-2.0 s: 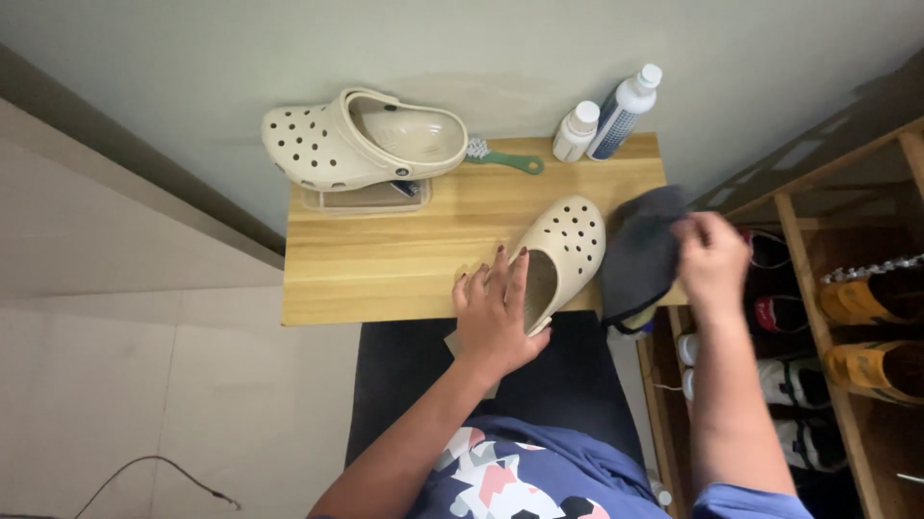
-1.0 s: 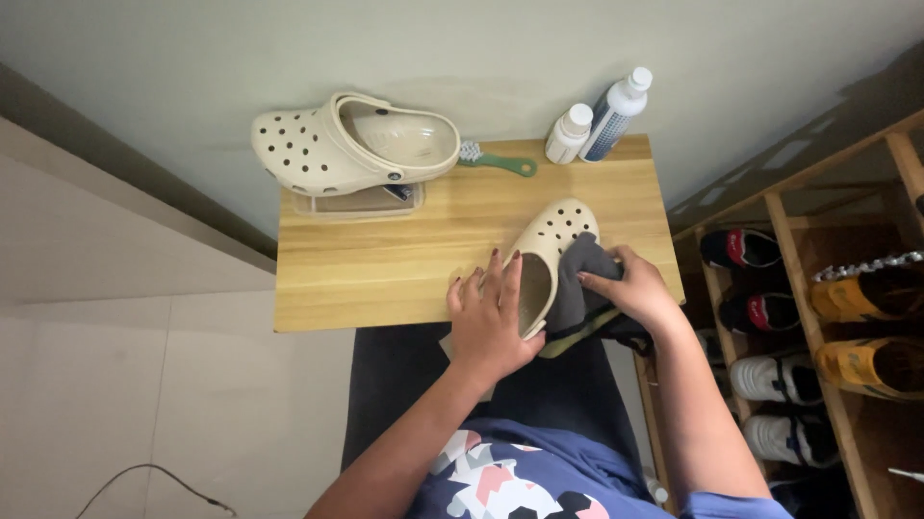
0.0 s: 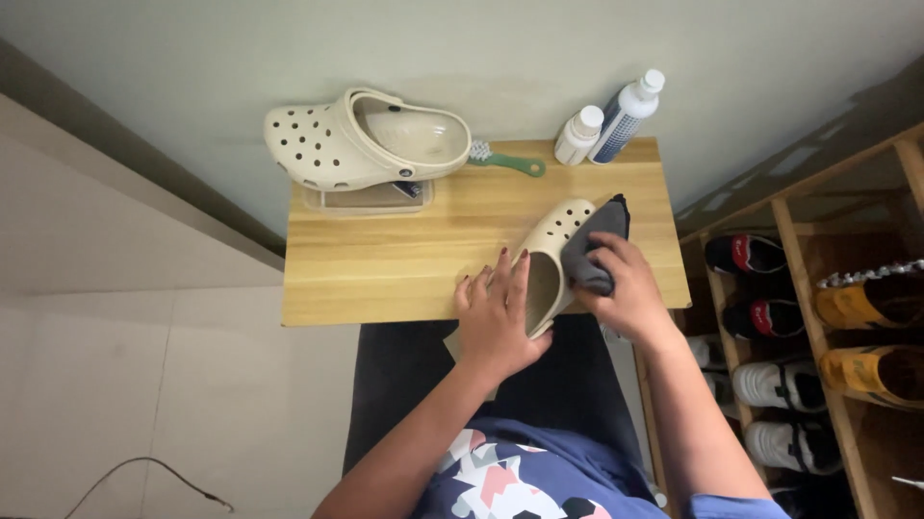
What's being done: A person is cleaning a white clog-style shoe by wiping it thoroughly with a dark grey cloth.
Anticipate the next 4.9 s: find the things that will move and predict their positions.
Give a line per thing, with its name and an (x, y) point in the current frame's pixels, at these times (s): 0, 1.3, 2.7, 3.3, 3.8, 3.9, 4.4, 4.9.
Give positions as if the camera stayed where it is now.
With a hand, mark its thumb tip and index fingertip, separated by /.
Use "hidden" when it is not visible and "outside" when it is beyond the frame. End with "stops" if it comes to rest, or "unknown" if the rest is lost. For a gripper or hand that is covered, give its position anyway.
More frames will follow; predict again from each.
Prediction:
off-white clog shoe: (546, 264) (547, 264) (548, 264) (549, 265) (538, 275) (539, 273) (530, 244) (531, 240)
dark grey cloth: (593, 248) (591, 254) (584, 304) (597, 281) (584, 304) (590, 303) (541, 294) (536, 295)
left hand: (545, 332)/(526, 251) (545, 330)/(526, 250) (544, 329)/(520, 244) (545, 330)/(523, 248) (517, 342)/(521, 327) (511, 334)/(506, 333) (500, 333)/(481, 299) (497, 331)/(479, 307)
right hand: (577, 291)/(585, 263) (600, 240)/(593, 209) (598, 305)/(590, 273) (616, 269)/(610, 242) (594, 299)/(590, 272) (609, 293)/(601, 271) (558, 309)/(536, 283) (552, 309)/(534, 280)

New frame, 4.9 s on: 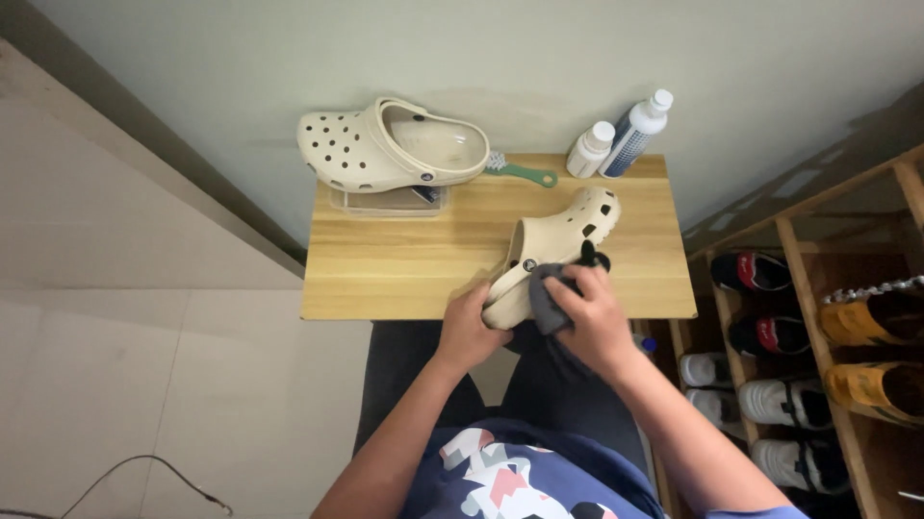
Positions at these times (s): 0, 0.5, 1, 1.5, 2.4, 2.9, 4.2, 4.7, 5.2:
off-white clog shoe: (546, 245) (545, 248) (551, 248) (554, 255) (559, 253) (563, 260) (557, 257) (554, 255) (581, 273)
dark grey cloth: (549, 298) (573, 287) (549, 308) (623, 254) (563, 315) (627, 262) (596, 279) (590, 267) (621, 270)
left hand: (511, 332)/(493, 308) (512, 333)/(498, 308) (510, 330)/(500, 303) (509, 334)/(501, 308) (512, 331)/(508, 298) (515, 336)/(513, 306) (541, 322)/(544, 318) (532, 328)/(543, 321) (548, 328)/(547, 297)
right hand: (563, 313)/(547, 284) (593, 294)/(571, 262) (564, 322)/(547, 293) (644, 245)/(639, 209) (582, 336)/(565, 295) (649, 254)/(643, 220) (607, 273)/(590, 242) (597, 257)/(585, 231) (601, 269)/(608, 239)

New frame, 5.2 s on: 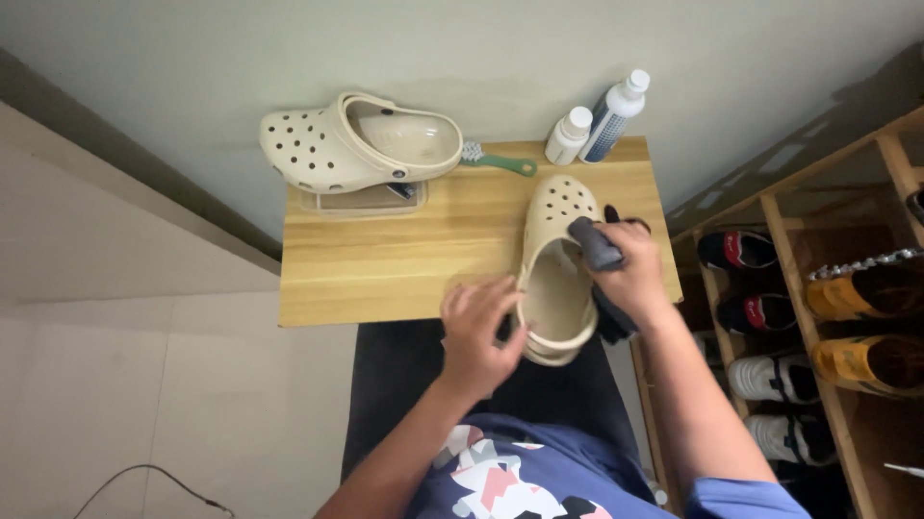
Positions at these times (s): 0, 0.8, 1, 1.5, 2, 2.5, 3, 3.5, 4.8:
off-white clog shoe: (559, 267) (550, 282) (543, 283) (542, 282) (539, 282) (539, 281) (538, 282) (541, 281) (546, 276)
dark grey cloth: (601, 259) (656, 244) (588, 299) (609, 306) (604, 314) (596, 297) (590, 293) (604, 288) (674, 273)
left hand: (528, 324)/(524, 293) (510, 335)/(506, 241) (502, 330)/(502, 239) (503, 329)/(499, 249) stops
right hand: (581, 259)/(586, 229) (676, 264)/(654, 227) (600, 302)/(572, 280) (568, 280)/(563, 280) (577, 293)/(575, 287) (614, 273)/(610, 273) (598, 288)/(591, 277) (583, 276)/(576, 258) (662, 256)/(673, 229)

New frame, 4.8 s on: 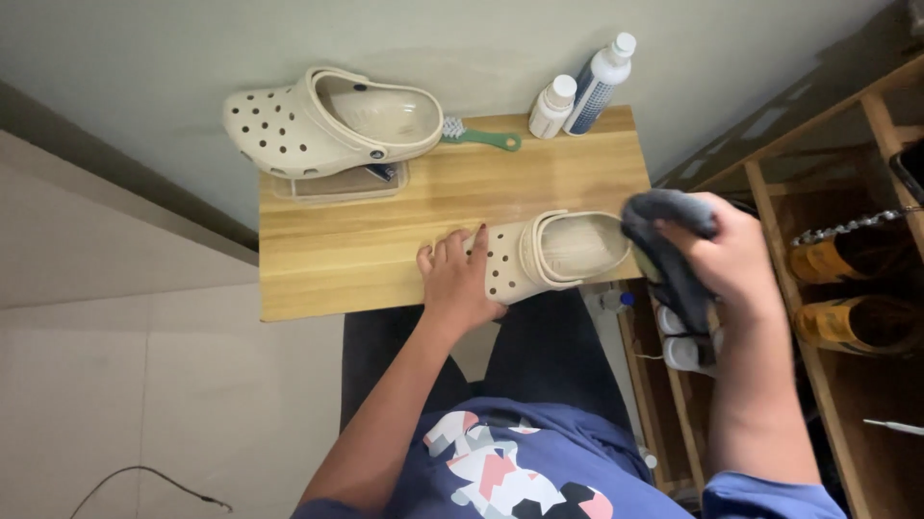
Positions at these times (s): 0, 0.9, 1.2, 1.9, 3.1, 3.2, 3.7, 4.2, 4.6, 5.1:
off-white clog shoe: (536, 257) (536, 256) (533, 256) (537, 255) (518, 263) (519, 265) (509, 258) (506, 255) stops
dark grey cloth: (664, 248) (641, 270) (612, 262) (662, 251) (611, 272) (659, 270) (561, 276) (525, 267) (551, 305) (533, 286)
left hand: (500, 311)/(481, 230) (501, 310)/(484, 232) (502, 307)/(484, 231) (510, 312)/(485, 229) (469, 295)/(491, 216) (449, 281)/(485, 210) (481, 293)/(480, 205) (477, 295)/(476, 207) (476, 297)/(480, 206) (485, 296)/(481, 206)
right hand: (652, 231)/(663, 203) (622, 255)/(628, 249) (615, 249)/(597, 229) (661, 231)/(648, 228) (587, 258)/(581, 253) (639, 238)/(632, 223) (575, 297)/(564, 254) (533, 265)/(518, 250) (497, 255)/(487, 247) (517, 281)/(516, 259)

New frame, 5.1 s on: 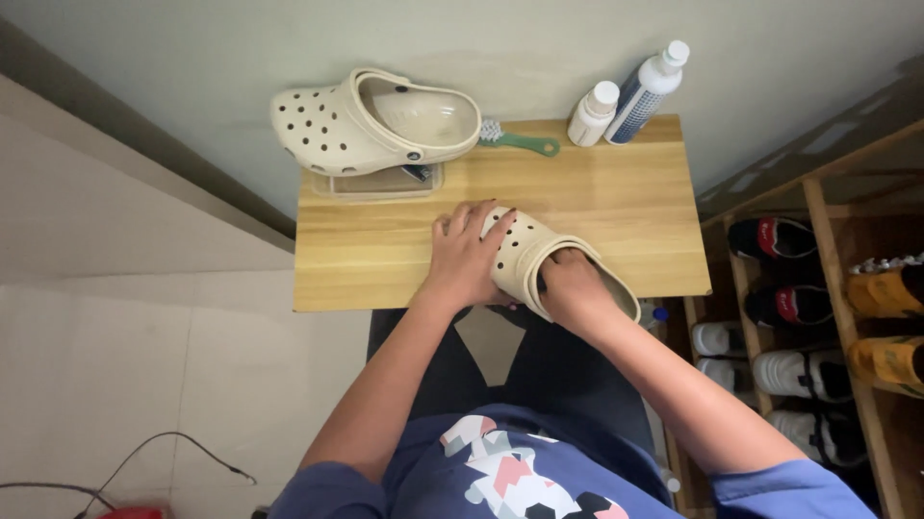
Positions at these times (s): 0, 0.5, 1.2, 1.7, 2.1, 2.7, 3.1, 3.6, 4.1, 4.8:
off-white clog shoe: (534, 259) (530, 261) (546, 271) (542, 267) (539, 261) (544, 251) (549, 193) (504, 160) (541, 235) (541, 244)
dark grey cloth: (560, 297) (544, 278) (697, 310) (593, 286) (619, 287) (615, 268) (682, 237) (425, 297) (695, 262) (632, 260)
left hand: (511, 303)/(514, 212) (515, 298)/(515, 211) (522, 309)/(507, 212) (548, 309)/(561, 230) (552, 307)/(551, 225) (539, 289)/(547, 203) (550, 249)/(519, 164) (511, 233)/(466, 132) (542, 285)/(522, 202) (550, 286)/(529, 210)
right hand: (546, 289)/(546, 267) (536, 281)/(522, 269) (749, 316)/(692, 298) (620, 318)/(601, 282) (628, 294)/(610, 270) (625, 276)/(609, 259) (683, 248)/(685, 232) (437, 309)/(409, 290) (720, 251)/(719, 219) (630, 262)/(643, 252)

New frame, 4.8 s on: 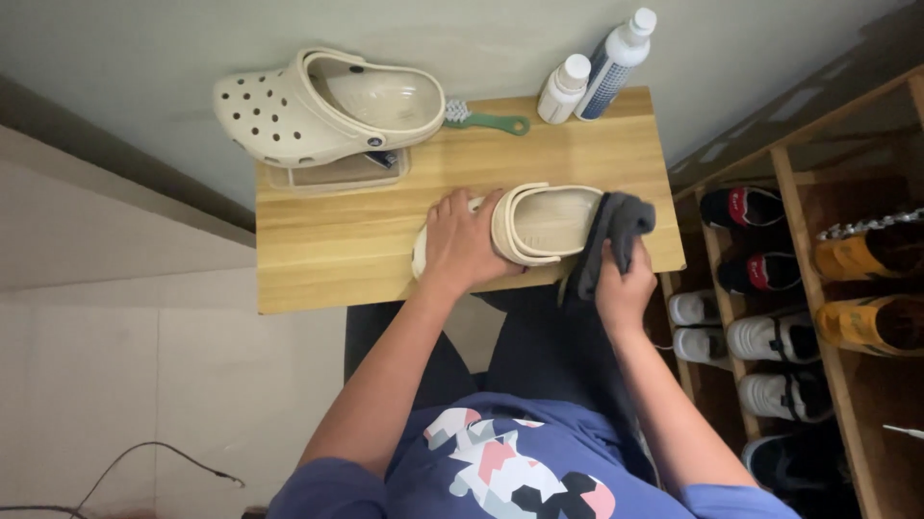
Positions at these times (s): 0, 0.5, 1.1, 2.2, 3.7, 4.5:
off-white clog shoe: (517, 228) (527, 209) (526, 234) (541, 232) (510, 292) (525, 288)
dark grey cloth: (609, 238) (691, 216) (553, 186) (628, 203) (544, 273) (586, 228)
left hand: (528, 271)/(503, 193) (520, 225)/(538, 200) (515, 238)/(508, 197) (530, 263)/(510, 216) (465, 301)/(479, 297) (500, 352)/(505, 351)
right hand: (607, 241)/(620, 229) (700, 194)/(709, 185) (576, 218)/(559, 189) (603, 214)/(618, 189) (581, 302)/(544, 278) (611, 258)/(588, 224)

